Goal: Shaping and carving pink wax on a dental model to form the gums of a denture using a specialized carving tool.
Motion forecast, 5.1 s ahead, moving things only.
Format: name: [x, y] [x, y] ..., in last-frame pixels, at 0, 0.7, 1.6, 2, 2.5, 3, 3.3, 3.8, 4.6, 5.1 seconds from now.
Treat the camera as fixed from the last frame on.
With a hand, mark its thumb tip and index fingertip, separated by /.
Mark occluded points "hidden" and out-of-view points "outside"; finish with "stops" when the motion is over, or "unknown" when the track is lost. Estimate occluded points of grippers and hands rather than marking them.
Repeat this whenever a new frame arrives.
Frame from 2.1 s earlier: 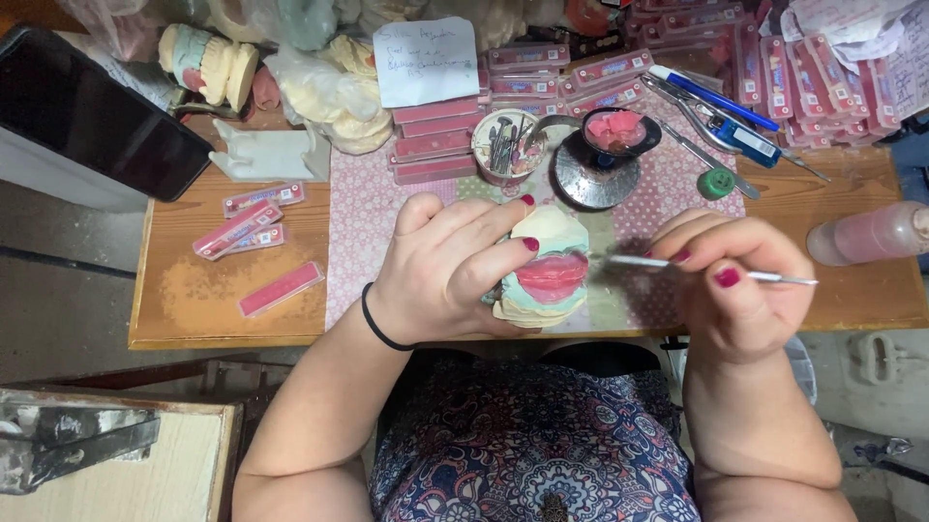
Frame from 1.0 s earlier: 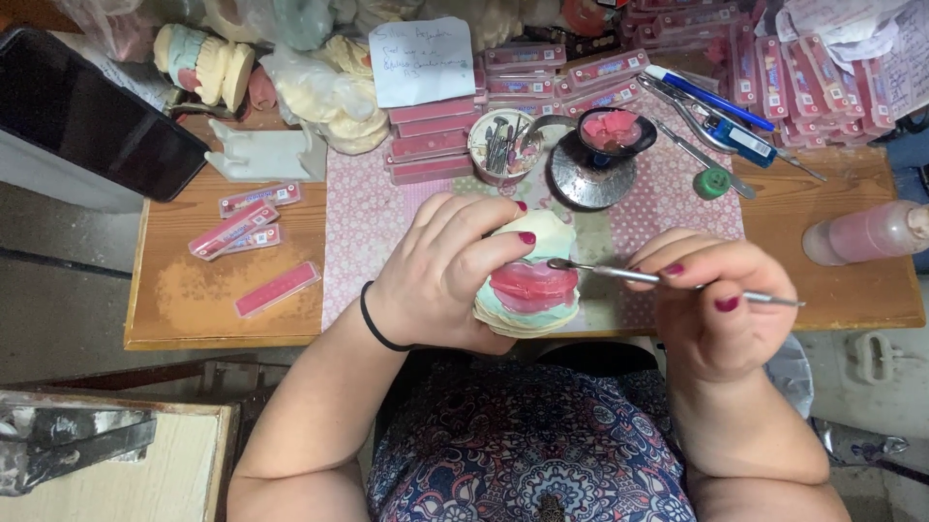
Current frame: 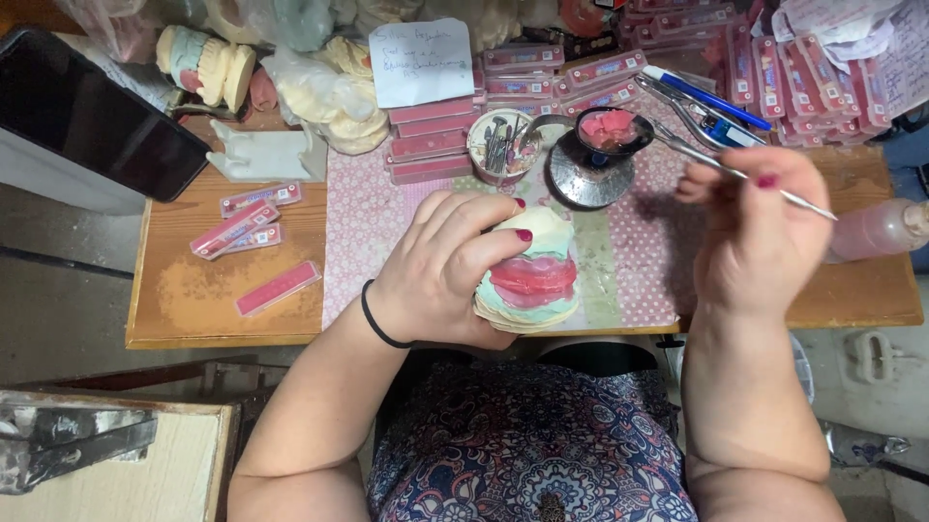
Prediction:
dental model with pink wax on articulator: [527, 273] [532, 274] [534, 269] [529, 268] [529, 268] [535, 271] [529, 278] [495, 281] [483, 301] [488, 289]
metal wax spatula: [740, 174] [674, 259] [708, 168] [651, 246] [630, 272] [738, 219] [719, 163] [706, 168] [619, 279] [639, 290]
left hand: [536, 322]/[515, 238] [540, 319]/[516, 245] [546, 323]/[514, 246] [538, 338]/[515, 241] [536, 340]/[521, 244] [545, 334]/[521, 247] [539, 338]/[523, 235] [490, 329]/[475, 241] [474, 347]/[461, 270] [483, 338]/[478, 252]
right hand: [761, 173]/[739, 167] [705, 257]/[677, 249] [731, 152]/[708, 157] [681, 243]/[652, 234] [636, 270]/[609, 266] [748, 220]/[708, 210] [748, 158]/[722, 154] [732, 156]/[702, 156] [644, 270]/[612, 270] [665, 279]/[630, 284]

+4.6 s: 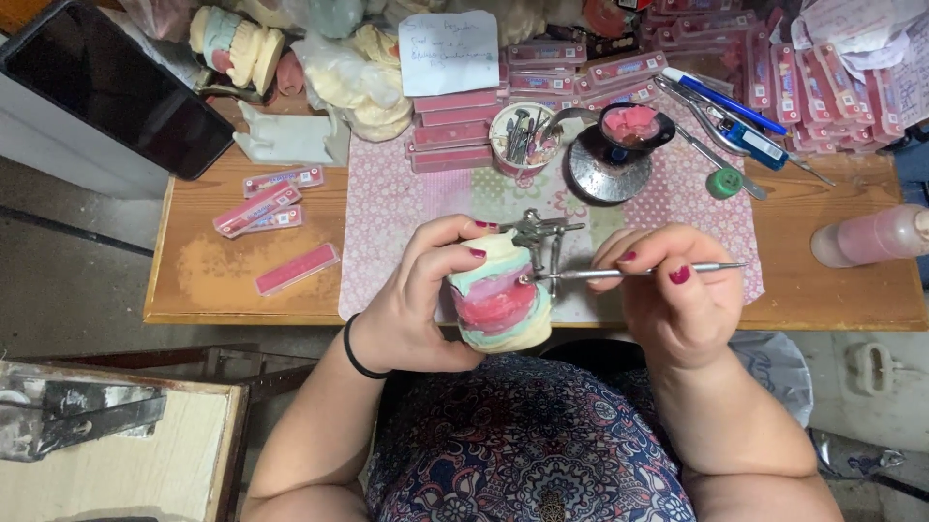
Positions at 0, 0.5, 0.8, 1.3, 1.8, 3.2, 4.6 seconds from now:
dental model with pink wax on articulator: [498, 291] [503, 280] [512, 272] [517, 268] [531, 253] [508, 246] [478, 216]
metal wax spatula: [636, 273] [656, 284] [625, 299] [681, 283] [741, 162] [779, 170] [698, 201]
left hand: [486, 337]/[480, 259] [495, 328]/[497, 242] [496, 321]/[512, 231] [498, 321]/[524, 229] [511, 304]/[535, 212] [504, 292]/[501, 205] [471, 259]/[463, 178]
right hand: [661, 265]/[629, 264] [681, 274]/[646, 279] [647, 296]/[615, 296] [673, 286]/[645, 281] [761, 143]/[732, 151] [808, 170]/[774, 157] [708, 223]/[707, 198]

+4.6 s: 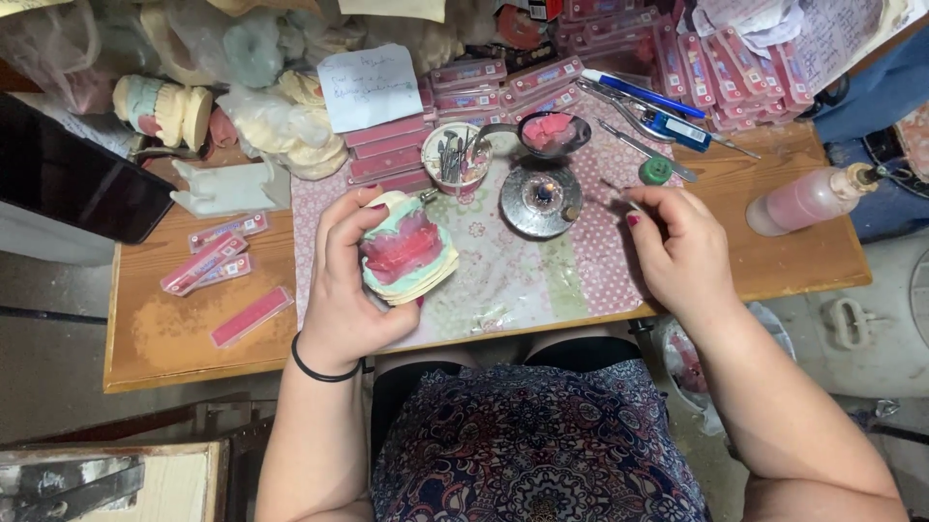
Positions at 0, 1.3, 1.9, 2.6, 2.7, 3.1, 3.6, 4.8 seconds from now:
dental model with pink wax on articulator: [405, 248] [423, 253] [423, 256] [423, 257] [422, 256] [410, 254] [417, 275] [416, 279]
metal wax spatula: [627, 197] [626, 222] stops
long metal carving tool: [724, 144] hidden hidden [726, 140] [727, 142] [684, 171] [561, 284] [545, 327]
small blue box with white label: [679, 132] [679, 132] [659, 134] [663, 156] stops
left hand: [408, 289]/[381, 216] [423, 295]/[408, 217] [422, 300]/[411, 221] [429, 297]/[413, 222] [426, 298]/[411, 221] [420, 294]/[397, 218] [429, 311]/[414, 240] [433, 316]/[422, 247]
right hand: [637, 218]/[633, 194] [677, 143]/[671, 137] [698, 130]/[686, 101] [724, 139]/[716, 120] [726, 145]/[719, 120] [674, 186]/[664, 174] [501, 284]/[521, 279] [472, 312]/[485, 319]

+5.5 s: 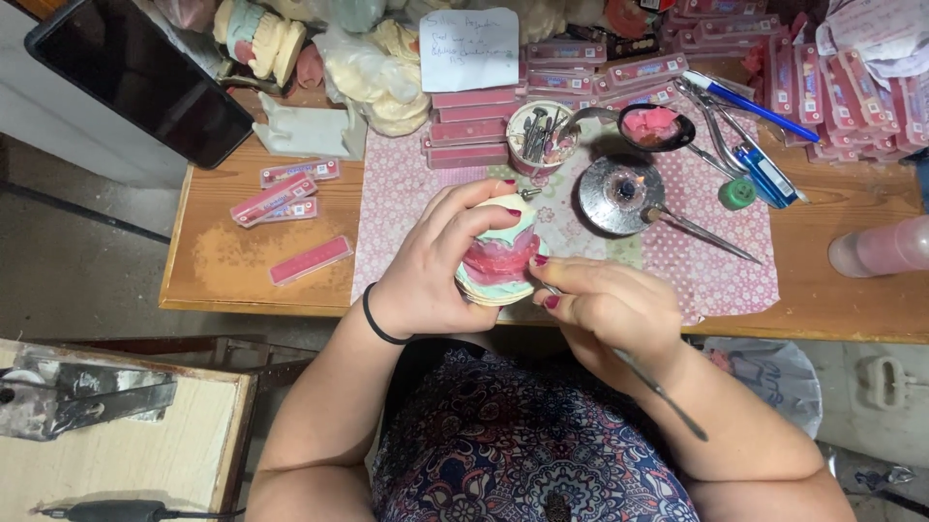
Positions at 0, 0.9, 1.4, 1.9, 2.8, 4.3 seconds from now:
dental model with pink wax on articulator: [498, 252] [507, 258] [509, 259] [511, 260] hidden [543, 261]
long metal carving tool: [624, 355] [670, 262] [666, 276] [671, 282] [662, 343] [675, 329]
right hand: [546, 298]/[548, 312] [604, 256]/[638, 251] [596, 273]/[633, 270] [592, 276]/[628, 273] [557, 287]/[577, 303] [602, 316]/[630, 318]

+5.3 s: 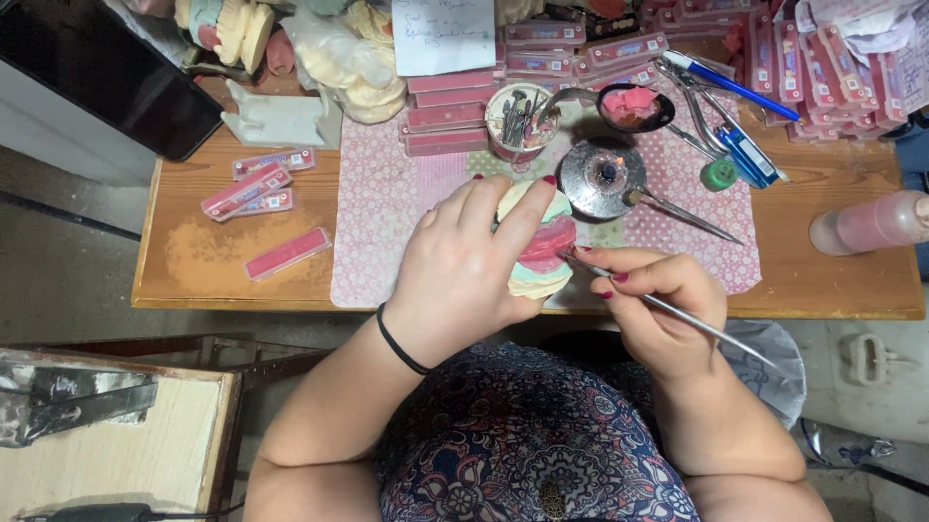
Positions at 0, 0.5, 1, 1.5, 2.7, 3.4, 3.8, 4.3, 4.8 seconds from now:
dental model with pink wax on articulator: [534, 241] [537, 240] [542, 242] [539, 241] [480, 262] [464, 247] [463, 225] [467, 216] [467, 214]
long metal carving tool: [671, 309] [674, 294] [647, 326] [616, 353] [581, 312] [563, 301] [562, 291] [763, 278] [763, 155]
left hand: [543, 301]/[543, 187] [545, 310]/[554, 192] [559, 301]/[559, 195] [555, 296]/[552, 195] [481, 313]/[477, 204] [450, 237]/[452, 168] [431, 180]/[442, 128] [487, 192]/[461, 124] [474, 183]/[454, 123]
right hand: [604, 288]/[626, 288] [590, 276]/[603, 279] [573, 283]/[596, 300] [557, 297]/[580, 306] [514, 311]/[555, 295] [496, 301]/[545, 277] [497, 289]/[547, 266] [781, 274]/[679, 219] [775, 153]/[772, 138]

